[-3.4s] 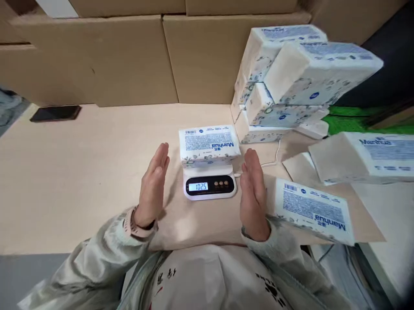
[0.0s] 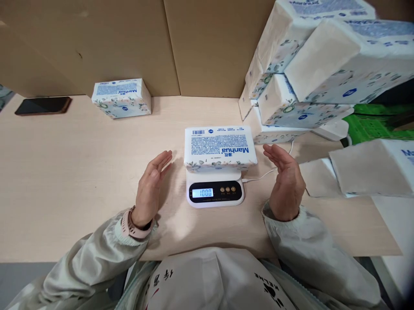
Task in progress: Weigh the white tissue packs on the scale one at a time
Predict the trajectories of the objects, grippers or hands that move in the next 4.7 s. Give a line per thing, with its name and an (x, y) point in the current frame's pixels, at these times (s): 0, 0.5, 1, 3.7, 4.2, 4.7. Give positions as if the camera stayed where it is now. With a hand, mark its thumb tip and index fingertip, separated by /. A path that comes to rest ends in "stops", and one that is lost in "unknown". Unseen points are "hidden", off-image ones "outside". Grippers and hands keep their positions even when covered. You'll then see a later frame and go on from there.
white tissue pack: (219, 148) (219, 148) (219, 148) (158, 96) stops
white tissue pack: (378, 167) (378, 167) (378, 167) (378, 167) (378, 167) (413, 135)
left hand: (158, 168)/(167, 153) (159, 168)/(169, 155) (159, 169)/(170, 156) (170, 105)/(157, 84) unknown
right hand: (285, 166)/(271, 146) (287, 164)/(269, 149) (289, 164)/(274, 148) (170, 92)/(164, 90) unknown

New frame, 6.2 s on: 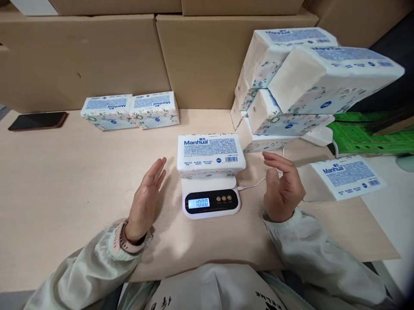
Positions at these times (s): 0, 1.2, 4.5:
white tissue pack: (343, 179) (343, 179) (332, 176)
left hand: (144, 182)/(160, 160) (138, 181)/(163, 162) (336, 255)/(330, 196)
right hand: (267, 170)/(264, 162) (276, 175)/(262, 162) (378, 226)/(384, 171)

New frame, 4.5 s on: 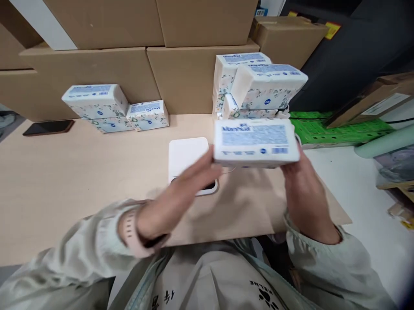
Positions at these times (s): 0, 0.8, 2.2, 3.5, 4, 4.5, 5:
white tissue pack: (256, 142) (189, 144) (189, 144) (143, 96) stops
white tissue pack: (268, 85) (268, 85) (268, 85) (268, 85) (268, 85) (217, 99) (188, 143)
left hand: (230, 166)/(244, 148) (133, 156)/(151, 148) (130, 157)/(153, 150) (142, 98)/(132, 93) (190, 69)/(220, 85) (171, 85)/(200, 92) (141, 159)/(155, 143)
right hand: (287, 172)/(291, 139) (240, 150)/(236, 139) (255, 154)/(230, 154) unknown

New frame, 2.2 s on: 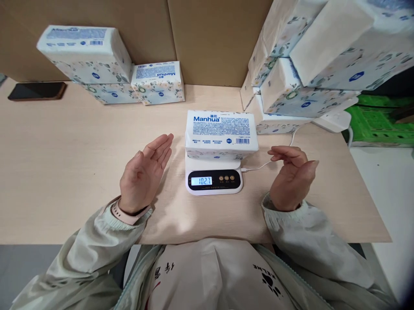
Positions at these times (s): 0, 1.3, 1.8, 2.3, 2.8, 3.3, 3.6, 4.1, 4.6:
white tissue pack: (221, 134) (152, 49) stops
white tissue pack: (356, 43) (356, 43) (356, 43) (316, 58) (218, 131) stops
left hand: (140, 147)/(168, 137) (150, 51)/(134, 41) outside/(295, 31) unknown

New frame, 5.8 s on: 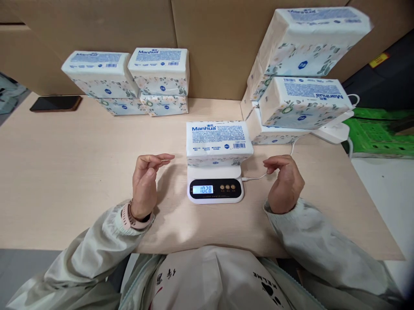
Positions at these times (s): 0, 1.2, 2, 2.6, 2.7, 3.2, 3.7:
white tissue pack: (219, 142) (68, 41) (62, 36) stops
white tissue pack: (305, 102) (305, 102) (307, 106) (216, 141) stops
left hand: (155, 165)/(160, 165) (22, 37)/(14, 22) (281, 96)/(302, 93) (159, 168)/(163, 144) (154, 171)/(157, 147) (155, 168)/(159, 151) (155, 168)/(159, 153)
right hand: (287, 164)/(263, 164) (214, 87)/(195, 28) (338, 141)/(352, 102) (271, 170)/(289, 137) (289, 169)/(307, 138) (289, 168)/(303, 138) (286, 169)/(298, 139)

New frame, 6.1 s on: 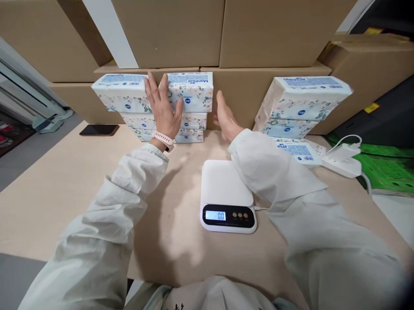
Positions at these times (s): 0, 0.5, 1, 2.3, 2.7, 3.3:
white tissue pack: (301, 152) (301, 152) (294, 158) (231, 174) stops
left hand: (178, 98)/(166, 76) (191, 106)/(184, 76) (286, 137)/(290, 142) (168, 186)/(178, 180) (146, 163)/(171, 160) (158, 169)/(181, 166)

